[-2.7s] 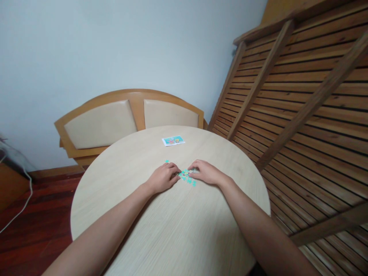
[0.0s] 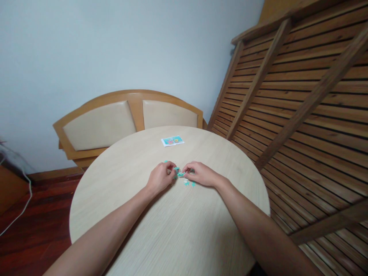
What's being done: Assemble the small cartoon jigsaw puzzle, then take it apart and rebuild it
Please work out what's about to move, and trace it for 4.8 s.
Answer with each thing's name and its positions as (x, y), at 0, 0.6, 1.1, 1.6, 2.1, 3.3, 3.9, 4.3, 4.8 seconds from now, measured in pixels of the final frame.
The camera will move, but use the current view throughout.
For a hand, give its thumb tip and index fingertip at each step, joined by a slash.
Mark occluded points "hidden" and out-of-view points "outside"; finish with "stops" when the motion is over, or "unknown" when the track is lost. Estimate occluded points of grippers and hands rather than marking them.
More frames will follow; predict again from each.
pile of small jigsaw puzzle pieces: (182, 176) (183, 175) (179, 177) (174, 179) (153, 169) (137, 160) (144, 159) stops
left hand: (174, 170)/(176, 170) (175, 175)/(180, 175) (171, 168)/(174, 161) (174, 162)/(175, 158) (146, 148)/(151, 149) (132, 152)/(134, 148) (140, 161)/(143, 155) (139, 163)/(140, 158) (137, 153)/(138, 151)
right hand: (185, 175)/(182, 175) (186, 181)/(184, 168) (185, 173)/(180, 174) (166, 192)/(172, 161) (144, 179)/(151, 163) (137, 160)/(137, 155) (142, 162)/(143, 152) (150, 156)/(145, 152) (140, 167)/(146, 150)

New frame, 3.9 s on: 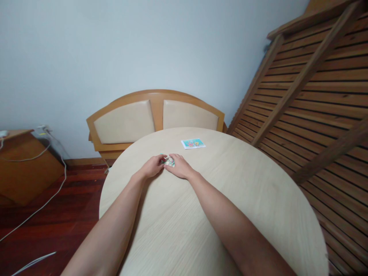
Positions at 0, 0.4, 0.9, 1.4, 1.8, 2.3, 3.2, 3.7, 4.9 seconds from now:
pile of small jigsaw puzzle pieces: (168, 162) (169, 161) (168, 162) (157, 159) (165, 161) (163, 162) (163, 162) (163, 162) (190, 170)
left hand: (166, 164)/(168, 158) (166, 167)/(166, 161) (162, 156)/(163, 153) (152, 147)/(156, 147) (162, 153)/(164, 152) (185, 165)/(186, 158) (203, 177)/(205, 170) (203, 177)/(205, 170) (194, 172)/(192, 163)
right hand: (168, 166)/(168, 156) (176, 160)/(171, 155) (166, 171)/(171, 153) (154, 163)/(154, 150) (166, 157)/(170, 152) (191, 170)/(191, 158) (208, 179)/(205, 166) stops

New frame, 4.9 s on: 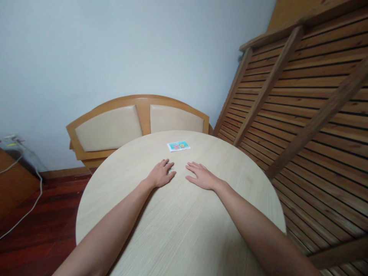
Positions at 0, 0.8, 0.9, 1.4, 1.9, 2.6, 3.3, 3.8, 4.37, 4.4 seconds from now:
pile of small jigsaw puzzle pieces: (170, 171) (186, 181) stops
left hand: (174, 172)/(173, 164) (183, 181)/(185, 178) (183, 181)/(185, 178) (184, 179)/(186, 180) (181, 179)/(183, 175) (182, 177)/(182, 175) (168, 173)/(169, 173) (175, 177)/(177, 176) (173, 172)/(173, 172) (173, 171)/(173, 172)
right hand: (186, 178)/(184, 167) (189, 183)/(185, 175) (189, 182)/(185, 176) (186, 178)/(184, 176) (193, 170)/(193, 169) (190, 180)/(189, 177) (196, 175)/(194, 175) (194, 178)/(192, 174) (194, 180)/(193, 178) (194, 180)/(193, 179)

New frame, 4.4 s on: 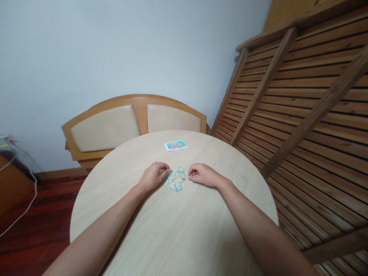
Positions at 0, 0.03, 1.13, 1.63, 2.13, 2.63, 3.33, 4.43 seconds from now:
left hand: (169, 171)/(169, 171) (168, 170)/(169, 171) (174, 173)/(174, 172) (177, 177)/(177, 178) (169, 171)/(170, 172) (163, 171)/(163, 172) (173, 189)/(174, 184) (175, 182)/(173, 181)
right hand: (190, 179)/(189, 177) (190, 179)/(189, 178) (184, 178)/(182, 178) (192, 171)/(190, 171) (192, 176)/(190, 177) (185, 174)/(182, 172) (184, 180)/(184, 180) (182, 183)/(181, 182)

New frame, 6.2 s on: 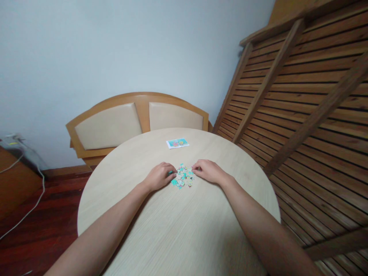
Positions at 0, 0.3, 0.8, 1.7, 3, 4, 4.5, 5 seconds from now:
left hand: (176, 175)/(177, 174) (176, 173)/(177, 175) (171, 167)/(171, 167) (177, 173)/(181, 173) (175, 172)/(179, 172) (172, 171)/(178, 168) (173, 170)/(178, 170) (174, 177)/(175, 175)
right hand: (194, 171)/(193, 172) (188, 169)/(185, 164) (186, 171)/(181, 167) (187, 169)/(183, 164) (186, 177)/(180, 174) (188, 175)/(186, 176) (186, 178)/(183, 174) (193, 167)/(192, 169)

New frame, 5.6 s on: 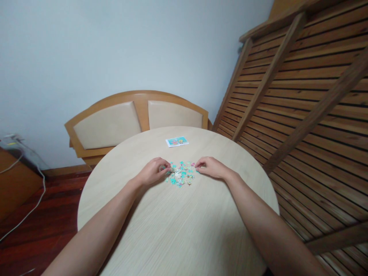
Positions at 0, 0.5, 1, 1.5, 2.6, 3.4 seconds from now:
left hand: (170, 169)/(171, 170) (162, 176)/(163, 178) (173, 179)/(176, 178) (174, 179)/(177, 179) (172, 173)/(174, 174) (180, 178)/(181, 178)
right hand: (198, 170)/(195, 170) (195, 173)/(193, 173) (184, 182)/(179, 177) (186, 182)/(184, 183) (188, 181)/(187, 182) (190, 180)/(187, 179)

